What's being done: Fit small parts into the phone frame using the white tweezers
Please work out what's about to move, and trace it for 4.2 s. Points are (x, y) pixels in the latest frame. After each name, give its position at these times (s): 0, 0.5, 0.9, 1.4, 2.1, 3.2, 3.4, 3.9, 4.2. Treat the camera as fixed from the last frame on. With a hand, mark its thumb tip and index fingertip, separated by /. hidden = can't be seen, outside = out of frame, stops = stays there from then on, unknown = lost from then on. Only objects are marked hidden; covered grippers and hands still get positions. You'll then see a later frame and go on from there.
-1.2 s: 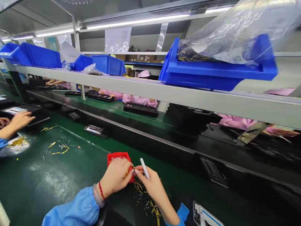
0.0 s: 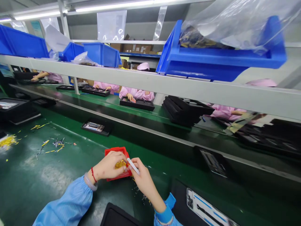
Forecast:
white tweezers: (133, 166) (135, 166) (133, 167) (129, 158) (181, 199) outside outside outside outside
small adhesive strip with yellow backing: hidden (127, 164) (127, 163) (117, 144) (145, 186) hidden hidden hidden hidden
left hand: (122, 167)/(128, 165) (124, 160)/(124, 166) (125, 163)/(125, 168) (116, 145)/(116, 148) (143, 181)/(139, 179) outside outside outside outside
right hand: (130, 166)/(129, 166) (130, 165)/(128, 168) (131, 167)/(126, 170) (124, 161)/(126, 163) (160, 191)/(164, 190) outside/(186, 221) outside outside outside

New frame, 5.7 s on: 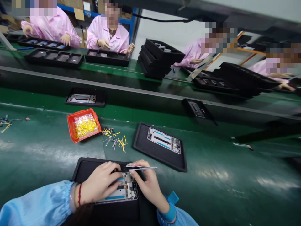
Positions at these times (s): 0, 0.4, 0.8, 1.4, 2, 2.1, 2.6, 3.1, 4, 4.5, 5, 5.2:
white tweezers: (140, 168) (140, 166) (138, 167) (136, 168) (134, 169) (134, 170) (134, 170) (136, 169) (135, 171) (138, 171) stops
left hand: (119, 180)/(123, 178) (119, 177)/(122, 178) (119, 175)/(121, 175) (114, 171)/(116, 174) (114, 170)/(115, 175) (114, 170)/(115, 176) (112, 178)/(116, 178) (114, 179)/(115, 177) (113, 177)/(117, 176) (112, 174)/(118, 174) stops
right hand: (134, 169)/(133, 168) (132, 169)/(133, 167) (131, 170)/(131, 168) (128, 171)/(128, 169) (125, 171)/(125, 170) (126, 172)/(125, 171) (126, 172)/(126, 172) (127, 172)/(127, 170) (127, 172)/(127, 171) (130, 173)/(129, 173) (130, 173)/(128, 174) (129, 173)/(128, 174)

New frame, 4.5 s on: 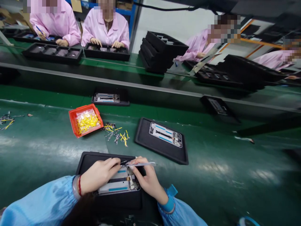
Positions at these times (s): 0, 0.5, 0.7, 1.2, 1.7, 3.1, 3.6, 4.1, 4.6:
white tweezers: (141, 164) (140, 165) (140, 166) (131, 172) (136, 167) (152, 153) (150, 151) (148, 151) (158, 162)
left hand: (115, 168)/(121, 168) (115, 168)/(120, 167) (116, 168)/(120, 167) (117, 171)/(120, 169) (117, 170)/(120, 169) (113, 168)/(120, 164) (109, 166)/(119, 164) (109, 167)/(120, 165) (106, 168)/(120, 164)
right hand: (133, 166)/(132, 166) (133, 166)/(131, 167) (132, 166)/(131, 167) (129, 171)/(122, 168) (131, 168)/(127, 166) (144, 156)/(145, 153) (144, 153)/(144, 150) (143, 152)/(144, 150) (154, 165)/(151, 164)

